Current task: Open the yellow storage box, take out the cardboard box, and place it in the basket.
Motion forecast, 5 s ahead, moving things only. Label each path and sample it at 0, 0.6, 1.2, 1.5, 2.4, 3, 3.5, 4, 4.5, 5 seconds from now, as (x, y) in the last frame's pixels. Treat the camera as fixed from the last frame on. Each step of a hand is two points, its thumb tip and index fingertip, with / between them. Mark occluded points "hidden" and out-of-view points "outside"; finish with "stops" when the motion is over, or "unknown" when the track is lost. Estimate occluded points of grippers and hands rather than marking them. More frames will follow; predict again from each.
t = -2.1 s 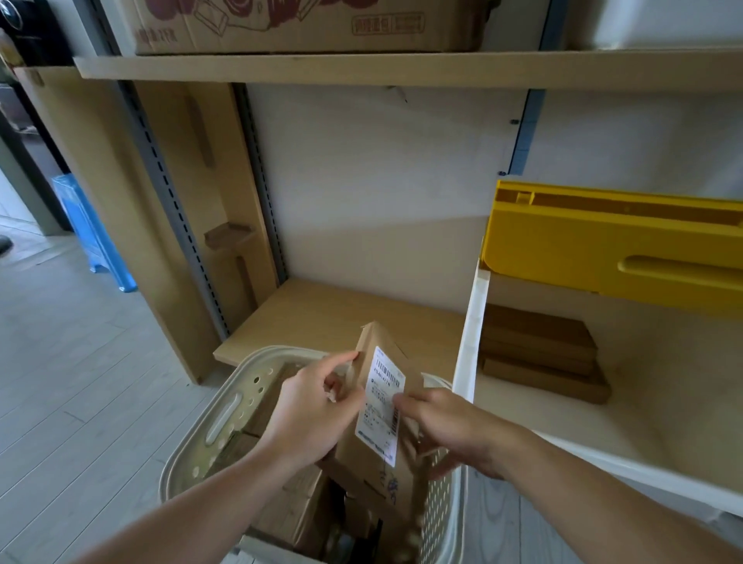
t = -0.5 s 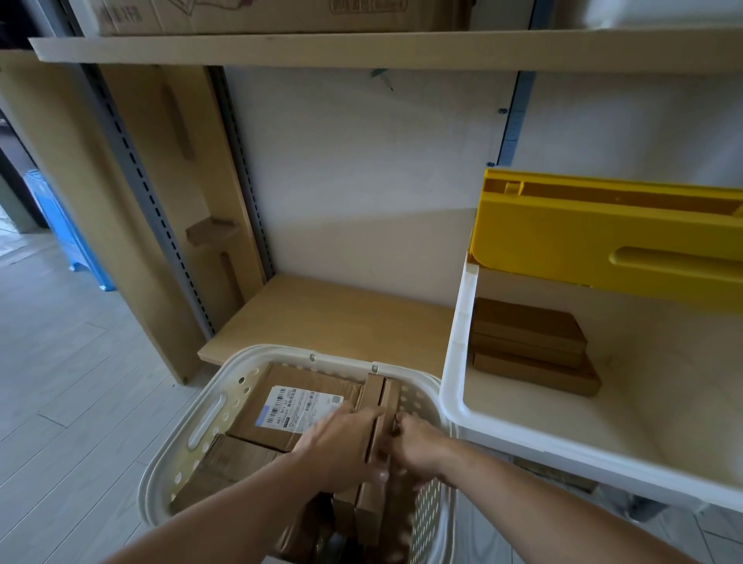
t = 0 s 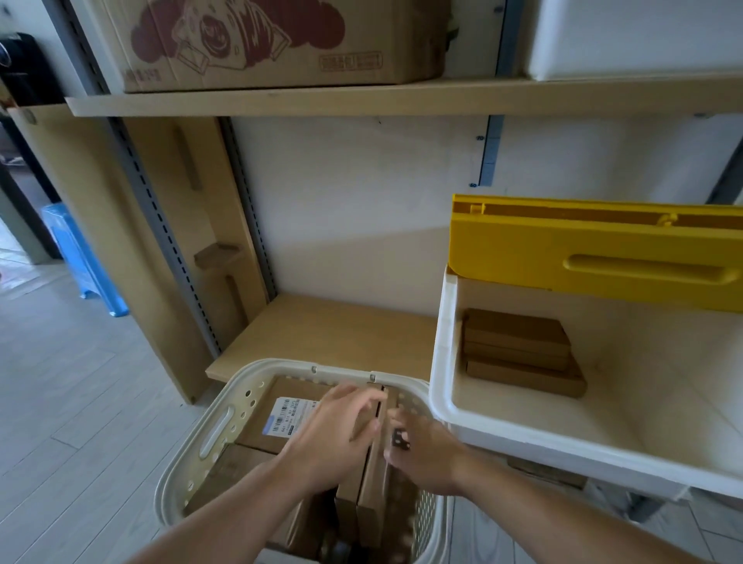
flat cardboard box with label and handwriting: (515, 331) (515, 331) (515, 331) (515, 331) (519, 335) (519, 335) (533, 338) (582, 355) (645, 397) (460, 339)
left hand: (377, 414)/(388, 392) (456, 368)/(459, 335) (522, 350)/(527, 324) (506, 350)/(496, 324) (520, 344)/(497, 331) (521, 358)/(523, 346) (522, 356)/(514, 325) (550, 385)/(576, 329) (604, 395)/(564, 329) (372, 318)/(365, 281)
right hand: (383, 444)/(379, 412) (510, 387)/(498, 344) (585, 389)/(580, 341) (575, 376)/(574, 338) (561, 342)/(559, 350) (549, 341)/(546, 339) (565, 336)/(565, 341) (635, 357)/(629, 350) outside/(714, 359) (555, 332)/(523, 320)

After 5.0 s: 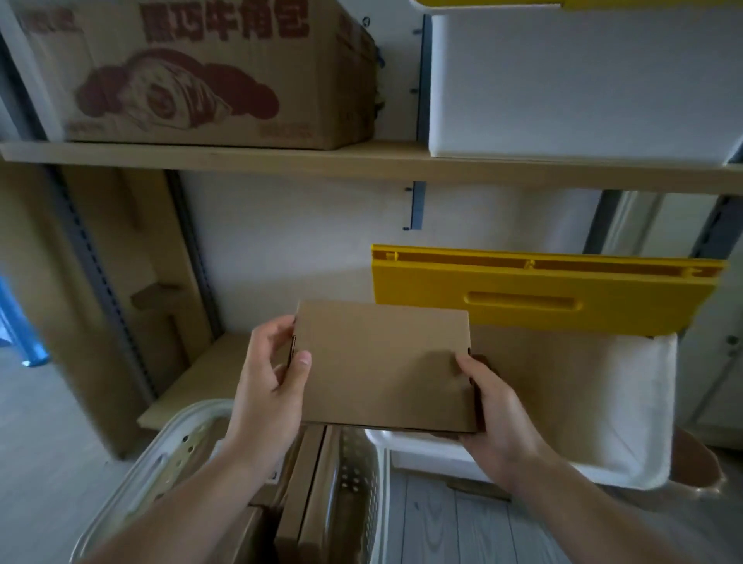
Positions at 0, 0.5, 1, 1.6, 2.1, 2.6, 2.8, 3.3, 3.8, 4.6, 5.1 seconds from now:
flat cardboard box with label and handwriting: (383, 365) (311, 369) (313, 363) (320, 358) (324, 331) (276, 343) (296, 344) (295, 373) (281, 361) (291, 354) (288, 359)
left hand: (303, 350)/(297, 316) (274, 377)/(243, 329) (303, 406)/(266, 331) (315, 425)/(278, 325) (357, 426)/(323, 327) (236, 356)/(252, 331) (235, 364)/(235, 348) (247, 385)/(233, 341) (238, 366)/(212, 389) (265, 413)/(241, 331) (252, 386)/(237, 331)
right hand: (458, 354)/(434, 346) (391, 343)/(366, 349) (398, 339)/(372, 344) (408, 341)/(378, 345) (329, 349)/(313, 334) (344, 354)/(372, 321) (362, 344)/(386, 314) (372, 337)/(376, 302) (355, 364)/(378, 313) (327, 376)/(353, 317) (335, 376)/(344, 331)

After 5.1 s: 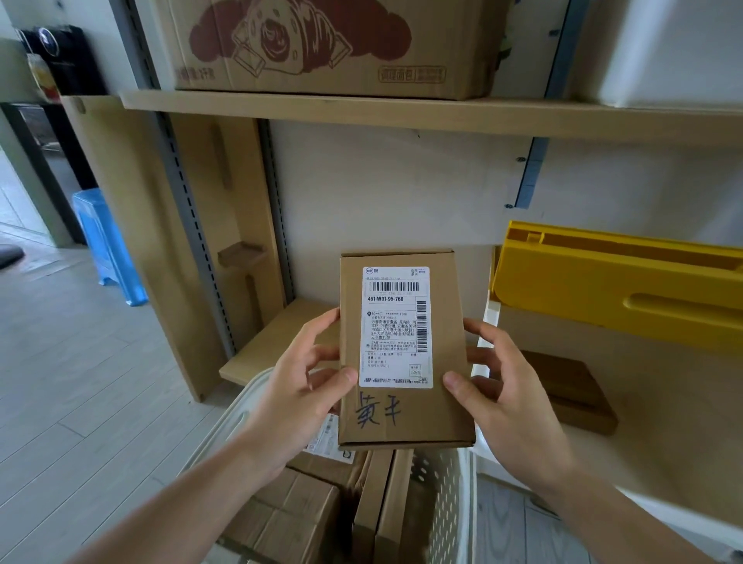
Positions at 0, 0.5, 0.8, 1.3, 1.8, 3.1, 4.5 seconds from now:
flat cardboard box with label and handwriting: (403, 349) (419, 386) (391, 415) (410, 465) (424, 488) (413, 501) (452, 503)
left hand: (353, 370)/(340, 307) (377, 396)/(372, 363) (369, 374)/(365, 356) (419, 407)/(406, 414) (433, 429)/(431, 428) (413, 432)/(426, 426) (479, 378)/(502, 368)
right hand: (446, 373)/(459, 322) (440, 397)/(463, 335) (432, 426)/(422, 390) (393, 417)/(403, 423) (413, 447)/(401, 456) (421, 447)/(424, 436) (574, 427)/(574, 390)

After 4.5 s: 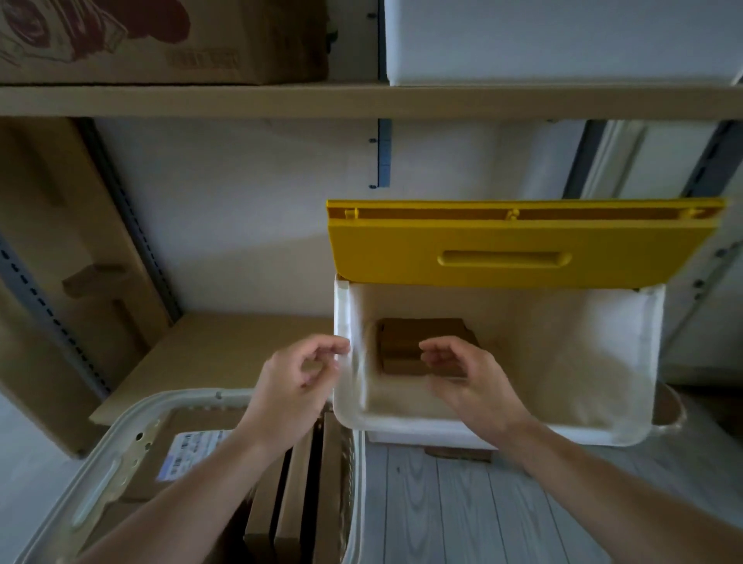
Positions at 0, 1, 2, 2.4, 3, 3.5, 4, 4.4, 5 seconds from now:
creased cardboard box with label and handwriting: (423, 337) (431, 333) (455, 351) (476, 358) (343, 348) (214, 345) (201, 340) (174, 346) (181, 359)
left hand: (332, 358)/(351, 343) (414, 331)/(397, 324) (423, 331)/(405, 340) (424, 351)/(397, 334) (275, 367)/(256, 334) (134, 365)/(102, 336) (171, 342)/(147, 317) (107, 327)/(189, 318) (98, 352)/(112, 334)
right hand: (423, 381)/(419, 348) (455, 355)/(460, 331) (491, 359)/(497, 366) (538, 381)/(549, 378) (421, 364)/(443, 362) (295, 354)/(313, 350) (245, 300)/(179, 318) (169, 357)/(207, 310) (227, 373)/(257, 300)

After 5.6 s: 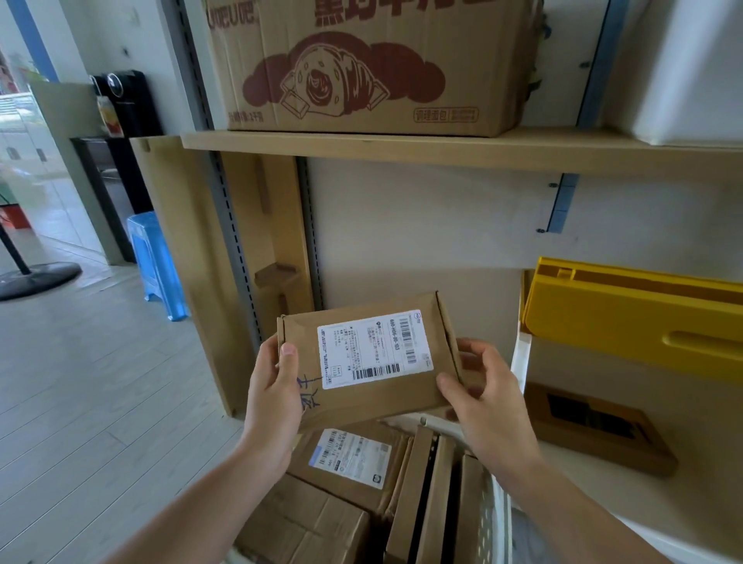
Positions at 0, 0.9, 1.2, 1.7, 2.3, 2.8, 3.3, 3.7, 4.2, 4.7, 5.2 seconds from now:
flat cardboard box with label and handwriting: (469, 507) (469, 507) (469, 507) (469, 507) (464, 543) (441, 533) (428, 548) (427, 544) (435, 526) (438, 528) (442, 528)
creased cardboard box with label and handwriting: (369, 362) (404, 363) (413, 370) (458, 400) (520, 461) (493, 548) (460, 521) (458, 538) (461, 537) (461, 555) (463, 563)
left hand: (285, 340)/(299, 327) (360, 370)/(355, 369) (359, 376)/(354, 351) (393, 405)/(410, 401) outside/(465, 562) outside/(452, 556) outside/(433, 561) outside/(406, 555) outside/(429, 554) outside/(440, 546) outside/(454, 538)
right hand: (438, 371)/(451, 340) (428, 373)/(457, 301) (439, 376)/(460, 309) (486, 400)/(498, 339) (542, 458)/(530, 381) (481, 498)/(480, 416) (454, 477)/(467, 416) (444, 475)/(447, 436) (437, 523)/(445, 503) outside/(466, 468) outside/(468, 489)

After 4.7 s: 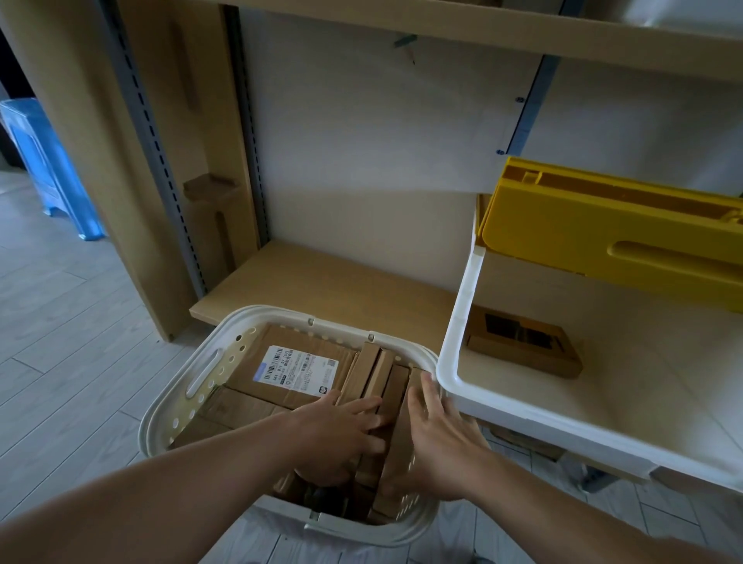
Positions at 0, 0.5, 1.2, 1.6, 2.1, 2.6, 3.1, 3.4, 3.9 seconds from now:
flat cardboard box with label and handwriting: (382, 427) (386, 427) (398, 439) stops
left hand: (347, 468)/(382, 442) (353, 465)/(396, 435) (360, 405)/(380, 353) (471, 352)/(500, 338) (572, 350)/(582, 320) (522, 326)/(510, 320) (501, 318)/(479, 315) (500, 319)/(472, 318) (505, 317)/(494, 323)
right hand: (380, 484)/(410, 376) (398, 480)/(410, 395) (397, 407)/(399, 326) (521, 378)/(532, 309) (597, 380)/(616, 322) (580, 356)/(585, 330) (560, 336)/(593, 330) (560, 339)/(567, 346) (600, 345)/(606, 357)

